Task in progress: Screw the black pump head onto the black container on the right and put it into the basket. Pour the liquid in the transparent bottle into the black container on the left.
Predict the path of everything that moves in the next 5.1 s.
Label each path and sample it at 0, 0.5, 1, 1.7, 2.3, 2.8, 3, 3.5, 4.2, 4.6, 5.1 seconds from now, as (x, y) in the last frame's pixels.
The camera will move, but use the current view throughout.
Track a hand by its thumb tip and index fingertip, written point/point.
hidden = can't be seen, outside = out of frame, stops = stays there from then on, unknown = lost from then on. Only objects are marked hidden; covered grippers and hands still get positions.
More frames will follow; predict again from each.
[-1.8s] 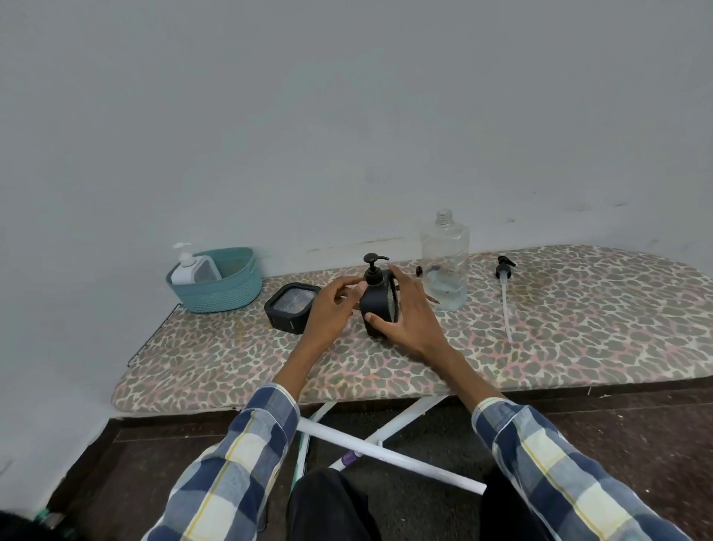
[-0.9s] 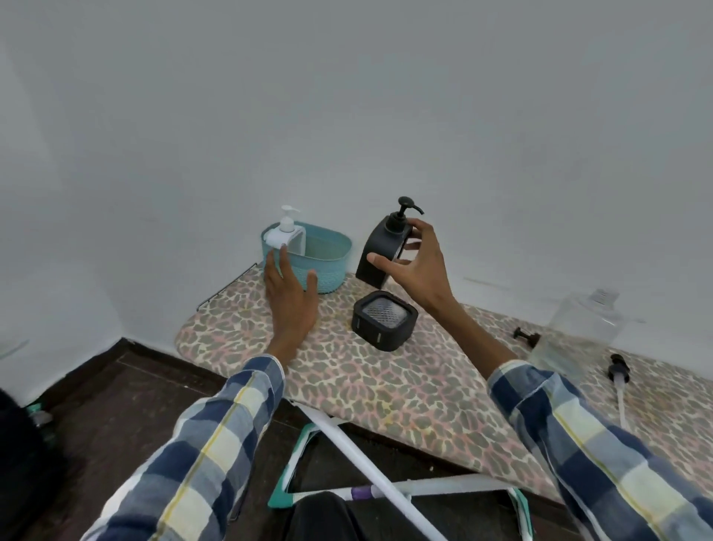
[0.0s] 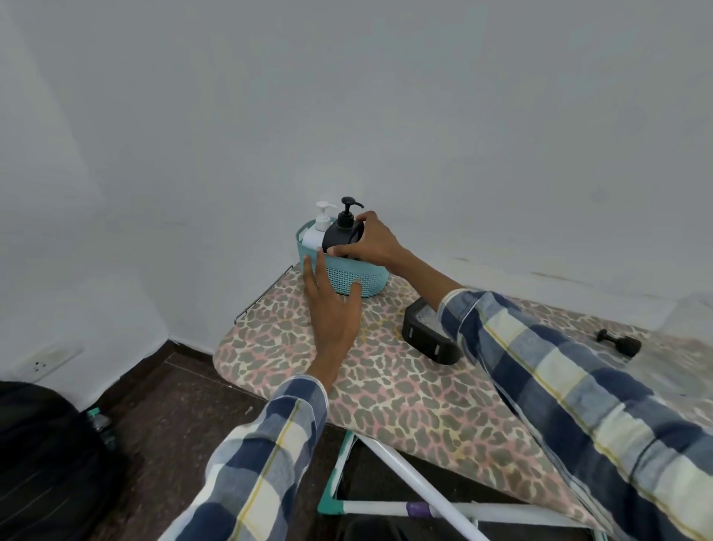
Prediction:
black square container with clear window: (430, 332) (430, 332) (430, 332) (511, 342) (549, 332) (584, 345) (599, 349) (677, 377) (677, 377) (698, 373) outside
transparent plastic bottle: (680, 351) (680, 351) (680, 351) (680, 351) (680, 351) (683, 352) (645, 353) (619, 348) (503, 291) (509, 292) (528, 306)
left hand: (354, 280)/(319, 251) (358, 287)/(321, 252) (367, 294)/(336, 264) (490, 340)/(474, 314) (520, 324)/(505, 289) (536, 335)/(512, 320) (547, 344)/(517, 329) (541, 317)/(510, 326) (493, 317)/(493, 309) (515, 300)/(477, 289) (537, 296)/(494, 291)
right hand: (332, 250)/(358, 224) (336, 247)/(354, 250) (451, 298)/(458, 275) (540, 374)/(555, 340) (684, 372)/outside (652, 363)/(691, 358) (618, 380)/(654, 351) (600, 367)/(632, 345) (594, 346)/(631, 320) (622, 354)/(640, 333) (644, 352)/(655, 322)

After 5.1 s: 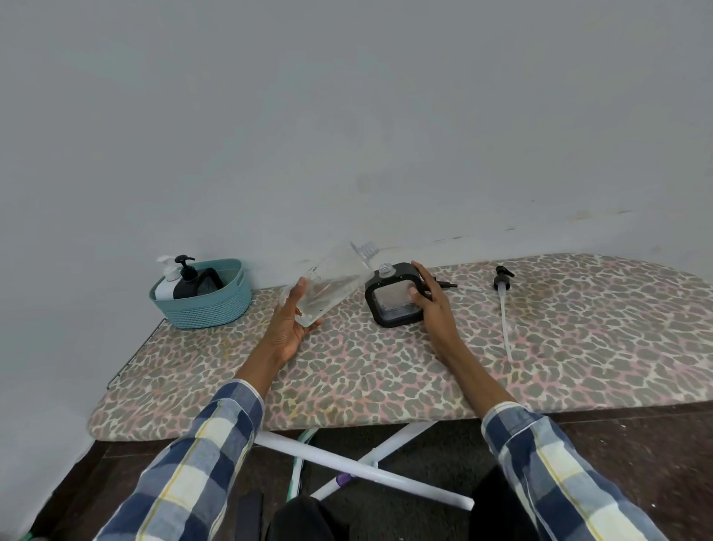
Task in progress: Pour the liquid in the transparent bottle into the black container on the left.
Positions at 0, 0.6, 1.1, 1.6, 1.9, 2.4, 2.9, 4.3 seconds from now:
transparent plastic bottle: (331, 283) (320, 293) (322, 295) (322, 293) (322, 289) (325, 284) (323, 280) (327, 275)
left hand: (309, 278)/(311, 281) (301, 286)/(307, 287) (302, 289)/(308, 287) (301, 286)/(301, 283) (302, 281)/(301, 281) (302, 277)/(301, 276) (302, 270)/(300, 270) (306, 261)/(308, 261)
right hand: (411, 287)/(415, 263) (394, 300)/(409, 271) (410, 285)/(413, 268) (411, 284)/(413, 268) (411, 283)/(413, 267) (412, 284)/(414, 268) (413, 284)/(415, 268) (404, 286)/(421, 270)

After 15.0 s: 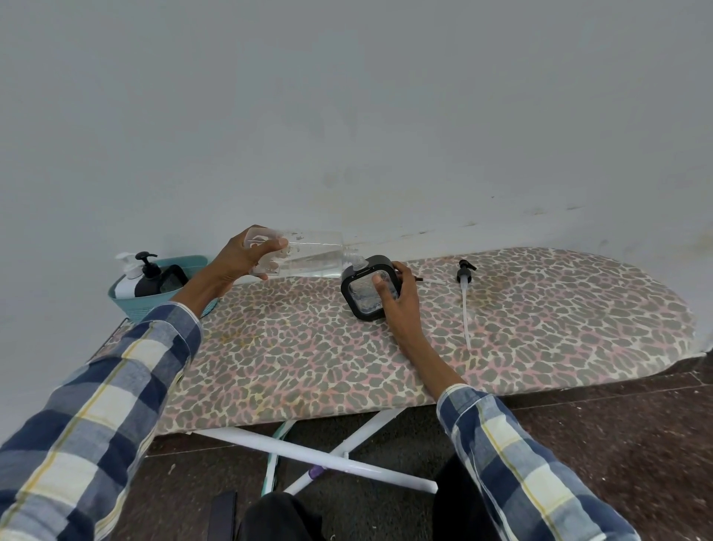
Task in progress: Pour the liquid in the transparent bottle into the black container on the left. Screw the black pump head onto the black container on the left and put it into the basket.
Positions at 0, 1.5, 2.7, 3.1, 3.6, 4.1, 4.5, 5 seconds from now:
black square container with clear window: (371, 288) (353, 289) (361, 288) (361, 288) (370, 287) (371, 286) (368, 290) (366, 291)
transparent plastic bottle: (300, 254) (301, 277) stops
black pump head with short tube: (418, 279) (418, 279) (402, 279) (415, 253) (414, 215) (386, 218) (360, 245) (359, 255)
left hand: (288, 237)/(281, 236) (318, 306)/(298, 290) (350, 312)/(329, 284) (389, 283)/(344, 248) (383, 276)/(343, 252) (382, 280)/(350, 256) (387, 281)/(338, 249) (379, 282)/(351, 258)
right hand: (374, 276)/(390, 265) (360, 288)/(385, 282) (400, 287)/(391, 275) (406, 261)/(412, 252) (409, 218)/(420, 213) (381, 226)/(384, 217) (358, 251)/(356, 242) (355, 261)/(354, 259)

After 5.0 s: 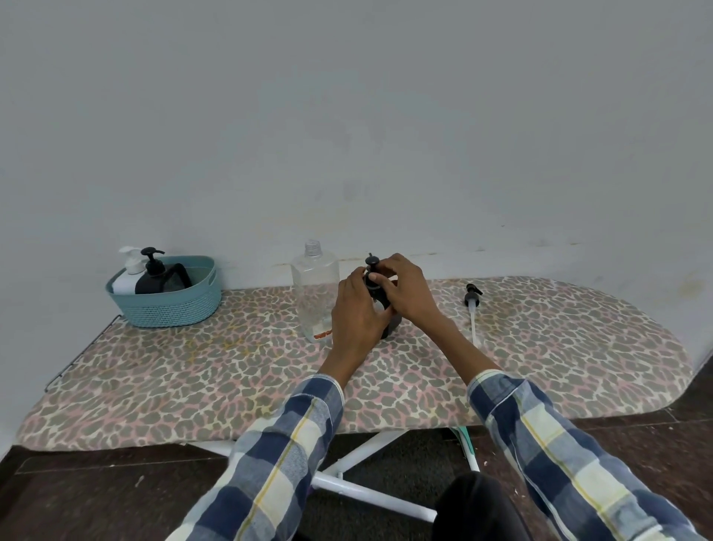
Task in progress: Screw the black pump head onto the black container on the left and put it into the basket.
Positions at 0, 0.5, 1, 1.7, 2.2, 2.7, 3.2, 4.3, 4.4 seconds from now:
black pump head with short tube: (372, 270) (374, 272) (372, 272) (372, 271) (373, 272) (374, 274) (373, 274) (388, 275) (390, 277)
left hand: (396, 299)/(368, 273) (396, 298)/(366, 271) (384, 298)/(362, 269) (388, 306)/(363, 272) (391, 303)/(364, 271) (395, 310)/(365, 273) (393, 309)/(367, 277) (408, 314)/(379, 283) (412, 314)/(384, 288)
right hand: (372, 276)/(371, 274) (375, 286)/(378, 273) (371, 285)/(375, 273) (364, 280)/(375, 272) (367, 287)/(369, 275) (366, 287)/(369, 273) (366, 288)/(379, 259) (389, 298)/(407, 289) (393, 297)/(408, 292)

